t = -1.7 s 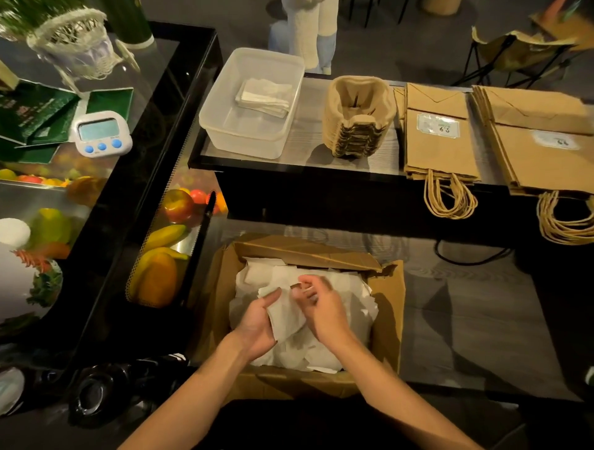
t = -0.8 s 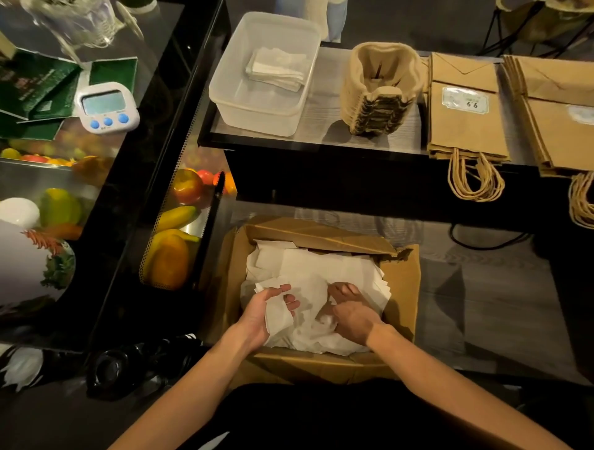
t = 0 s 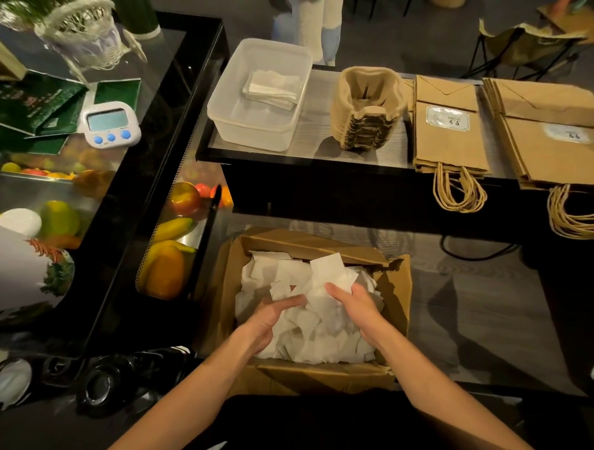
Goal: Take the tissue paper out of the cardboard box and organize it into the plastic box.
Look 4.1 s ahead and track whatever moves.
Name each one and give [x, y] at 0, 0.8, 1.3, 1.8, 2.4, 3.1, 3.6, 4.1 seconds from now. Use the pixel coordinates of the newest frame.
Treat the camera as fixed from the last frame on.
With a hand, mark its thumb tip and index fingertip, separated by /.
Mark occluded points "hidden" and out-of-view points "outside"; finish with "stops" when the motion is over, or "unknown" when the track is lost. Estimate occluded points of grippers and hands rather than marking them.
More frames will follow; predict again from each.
left hand: [311, 298]/[301, 289] [305, 298]/[283, 286] [292, 298]/[291, 288] [303, 287]/[308, 283] [310, 297]/[288, 285] [306, 291]/[302, 284] [306, 288]/[303, 285] [307, 289]/[291, 283]
right hand: [327, 281]/[336, 282] [342, 281]/[358, 276] [341, 285]/[347, 278] [325, 270]/[328, 268] [341, 274]/[340, 265] [315, 295]/[319, 285] [316, 299]/[314, 292] [313, 298]/[311, 291]

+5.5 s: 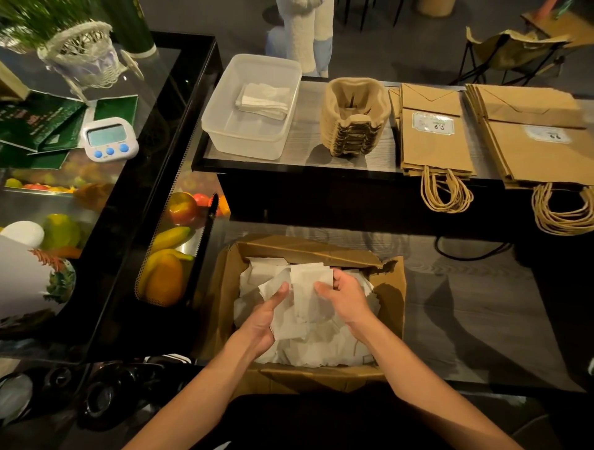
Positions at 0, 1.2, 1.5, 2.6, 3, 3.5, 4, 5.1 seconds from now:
left hand: [291, 286]/[297, 285] [298, 290]/[283, 282] [305, 289]/[289, 280] [302, 285]/[284, 280] [298, 291]/[288, 281] [301, 287]/[281, 282] [296, 292]/[289, 284] [289, 281]/[292, 279]
right hand: [315, 281]/[314, 274] [328, 279]/[328, 272] [322, 284]/[322, 274] [330, 273]/[327, 267] [322, 276]/[325, 267] [330, 271]/[327, 264] [299, 290]/[307, 281] [312, 287]/[315, 279]

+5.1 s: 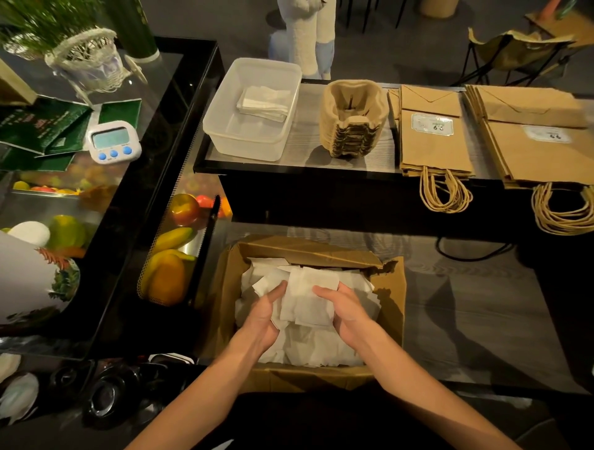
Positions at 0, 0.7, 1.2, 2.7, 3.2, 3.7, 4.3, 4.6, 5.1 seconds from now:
bunch of white tissue papers: [303, 297] [307, 289] [302, 282] [301, 290] [304, 283] [312, 281] [314, 275] [314, 278] [310, 274]
left hand: [289, 281]/[292, 278] [297, 294]/[292, 282] [294, 299]/[298, 288] [290, 284]/[291, 268] [282, 280]/[283, 269] [292, 268]/[287, 266] [303, 284]/[294, 273] [306, 281]/[289, 272] [295, 267]/[270, 268]
right hand: [311, 286]/[314, 278] [322, 277]/[332, 274] [321, 262]/[318, 254] [315, 284]/[315, 277] [333, 274]/[331, 262] [337, 264]/[329, 250] [329, 263]/[332, 255] [325, 268]/[326, 260] [337, 260]/[332, 256]

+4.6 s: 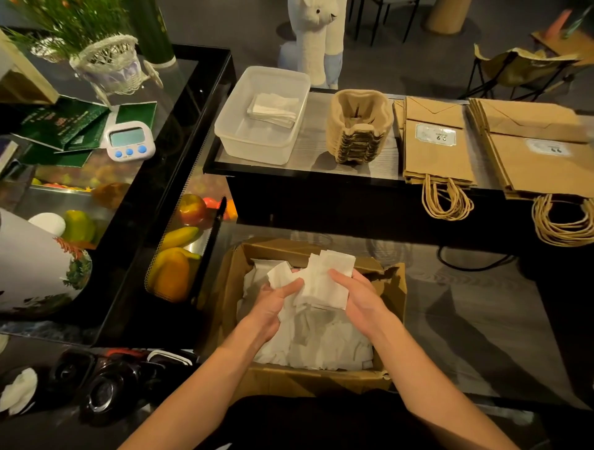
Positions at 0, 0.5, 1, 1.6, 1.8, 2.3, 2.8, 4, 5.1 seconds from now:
bunch of white tissue papers: [316, 280] [313, 275] [310, 286] [310, 285] [310, 278] [308, 285] [310, 284] [315, 283] [304, 287]
left hand: [308, 282]/[292, 273] [298, 268]/[273, 269] [306, 278]/[297, 273] [310, 286]/[303, 276] [303, 288]/[295, 276] [302, 280]/[295, 272] [300, 279]/[298, 273] [294, 273]/[290, 275] [291, 262]/[316, 270]
right hand: [328, 270]/[329, 262] [339, 263]/[335, 259] [317, 284]/[313, 275] [316, 280]/[313, 269] [325, 271]/[328, 257] [314, 287]/[315, 273] [321, 272]/[323, 260] [324, 270]/[329, 260] [301, 280]/[306, 261]

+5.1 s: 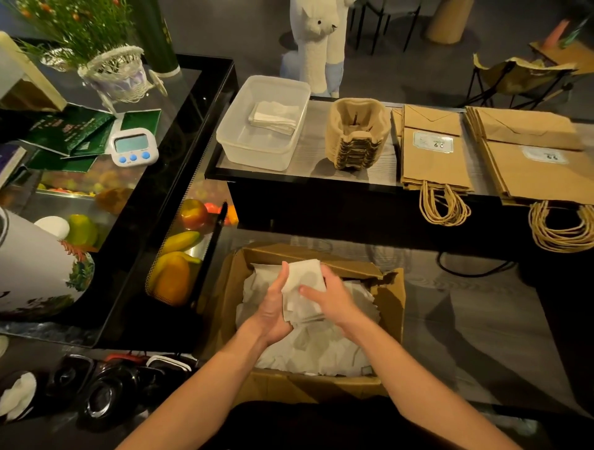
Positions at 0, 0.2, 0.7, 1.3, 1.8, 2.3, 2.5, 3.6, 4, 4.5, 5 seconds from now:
bunch of white tissue papers: [303, 291] [298, 294] [294, 308] [272, 313] [265, 319] [263, 320] [264, 320] [306, 296] [306, 302] [312, 300] [299, 306]
left hand: [290, 266]/[315, 275] [301, 279]/[318, 286] [304, 289]/[315, 293] [281, 304]/[287, 298] [271, 305]/[278, 305] [267, 302]/[273, 301] [267, 301]/[274, 299] [285, 283]/[301, 294] [296, 287]/[307, 292] [304, 303]/[306, 300] [302, 302]/[305, 300]
right hand: [300, 284]/[305, 265] [299, 283]/[317, 251] [300, 287]/[295, 272] [325, 310]/[327, 302] [306, 303]/[323, 297] [297, 315]/[306, 306] [313, 311]/[323, 302] [331, 292]/[325, 287] [321, 298]/[328, 288] [346, 281]/[345, 275] [343, 269]/[350, 263]

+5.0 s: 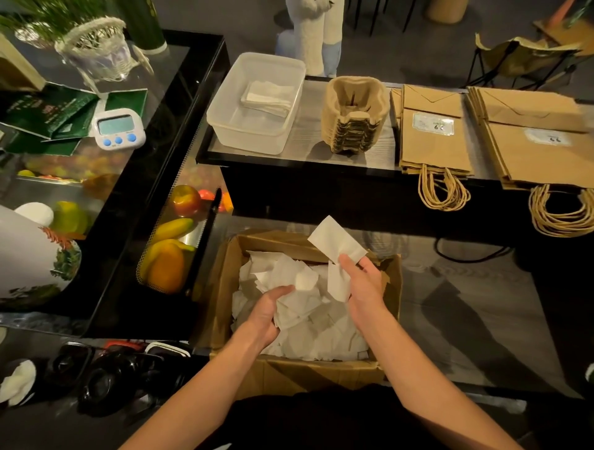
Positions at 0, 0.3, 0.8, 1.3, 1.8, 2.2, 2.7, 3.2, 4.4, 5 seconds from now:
bunch of white tissue papers: [295, 293] [299, 285] [292, 286] [294, 288] [287, 286] [296, 281] [287, 299] [287, 299] [294, 292] [292, 279]
left hand: [298, 288]/[301, 287] [298, 281]/[304, 280] [298, 290]/[295, 283] [298, 284]/[296, 280] [289, 278]/[291, 276] [291, 276]/[292, 273] [289, 267]/[304, 280] [296, 278]/[307, 280] [298, 308]/[301, 290] [285, 286]/[284, 269]
right hand: [340, 255]/[347, 249] [317, 260]/[322, 254] [324, 258]/[324, 249] [312, 291]/[309, 284] [302, 292]/[311, 289] [313, 268]/[315, 259] [297, 298]/[287, 281] [300, 295]/[292, 276] [303, 273]/[297, 255] [321, 269]/[320, 262]

